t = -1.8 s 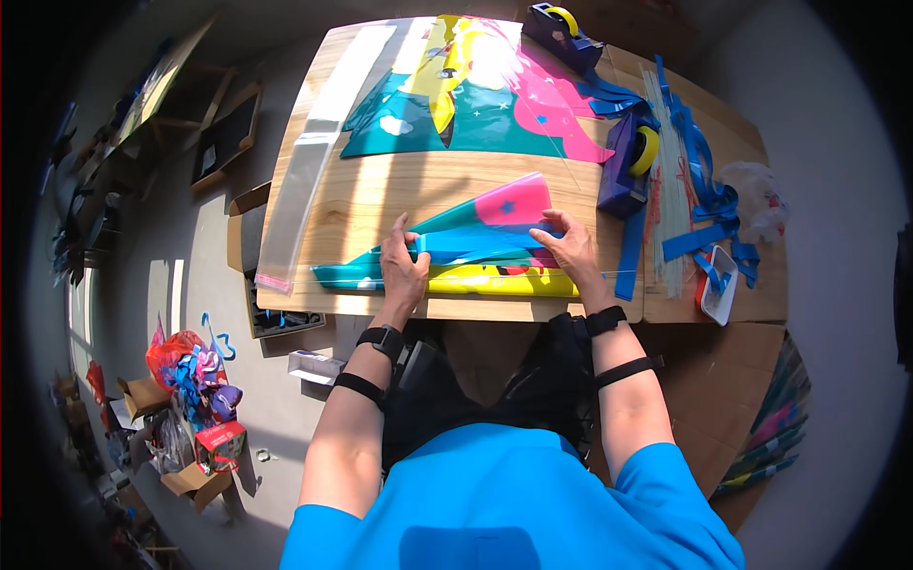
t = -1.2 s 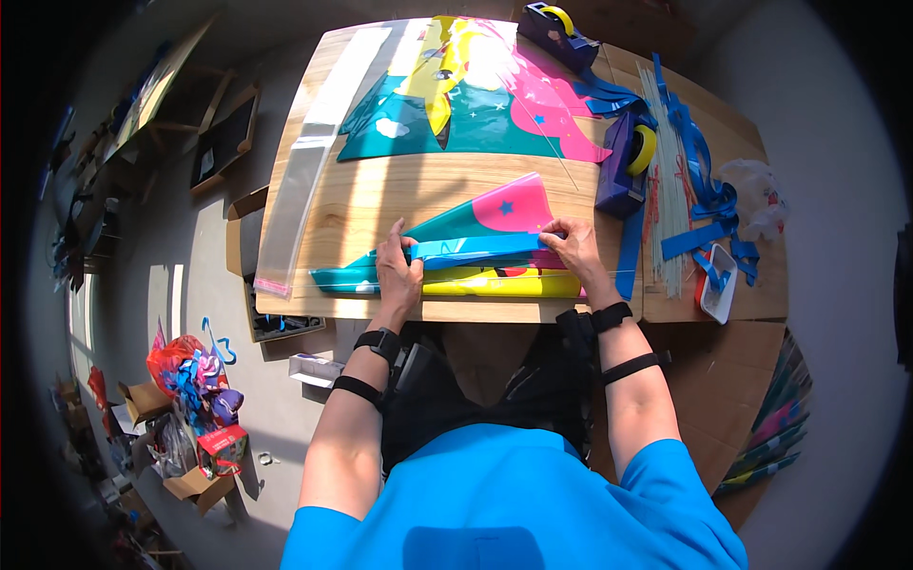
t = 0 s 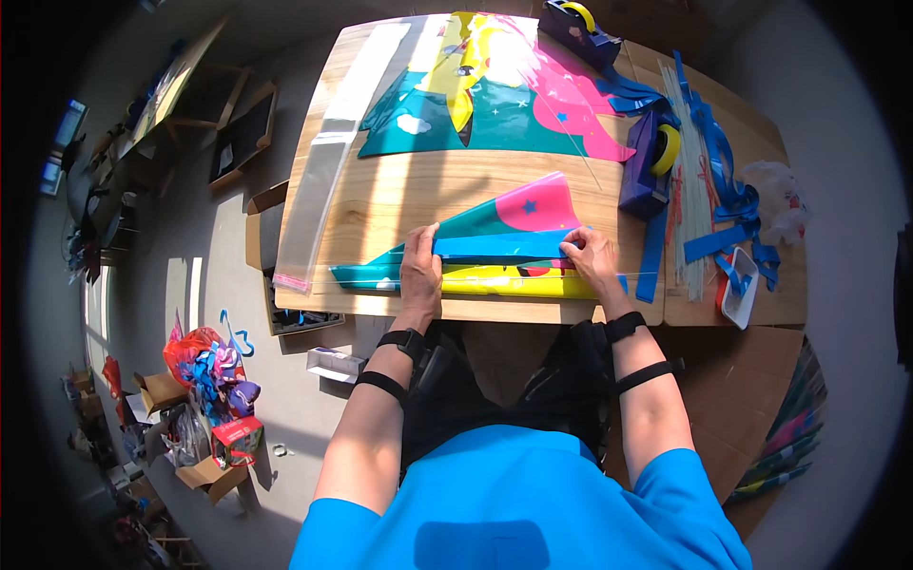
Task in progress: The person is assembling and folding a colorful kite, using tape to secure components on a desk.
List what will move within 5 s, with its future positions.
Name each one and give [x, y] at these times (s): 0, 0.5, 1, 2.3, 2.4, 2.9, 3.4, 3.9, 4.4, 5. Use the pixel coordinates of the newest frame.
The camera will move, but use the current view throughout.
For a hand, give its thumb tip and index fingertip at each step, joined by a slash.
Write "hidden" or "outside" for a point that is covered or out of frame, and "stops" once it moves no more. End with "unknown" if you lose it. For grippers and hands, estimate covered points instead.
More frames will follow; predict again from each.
folded blue ribbon tail: [499, 247] [509, 246] [505, 246] [521, 244] [521, 242] [516, 244] [513, 243] [509, 240] [506, 246] [513, 246]
left hand: [434, 255]/[437, 225] [461, 279]/[470, 251] [457, 292]/[459, 259] [446, 302]/[448, 260] [446, 301]/[448, 261] [433, 281]/[450, 255] [427, 281]/[446, 254] [428, 266]/[435, 237] [440, 277]/[437, 264] [434, 277]/[436, 269]
right hand: [563, 246]/[567, 243] [564, 245]/[568, 240] [563, 238]/[568, 233] [542, 279]/[558, 245] [541, 276]/[558, 243] [554, 300]/[561, 254] [577, 284]/[566, 257] [572, 261]/[574, 250] [567, 278]/[574, 250] [573, 277]/[575, 263]

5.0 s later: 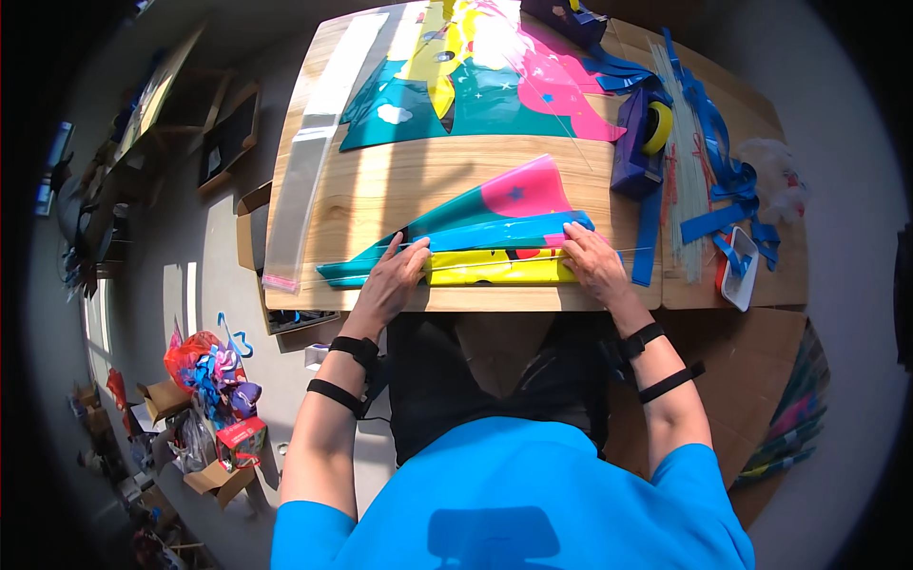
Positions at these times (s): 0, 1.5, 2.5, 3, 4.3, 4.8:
left hand: [422, 269]/[424, 261] [441, 266]/[438, 241] [419, 266]/[434, 246] [421, 245]/[421, 241] [429, 266]/[439, 242] [423, 265]/[440, 237]
right hand: [566, 262]/[567, 248] [550, 277]/[560, 254] [553, 259]/[548, 249] [554, 224]/[554, 218] [586, 220]/[596, 210] [553, 261]/[554, 228]

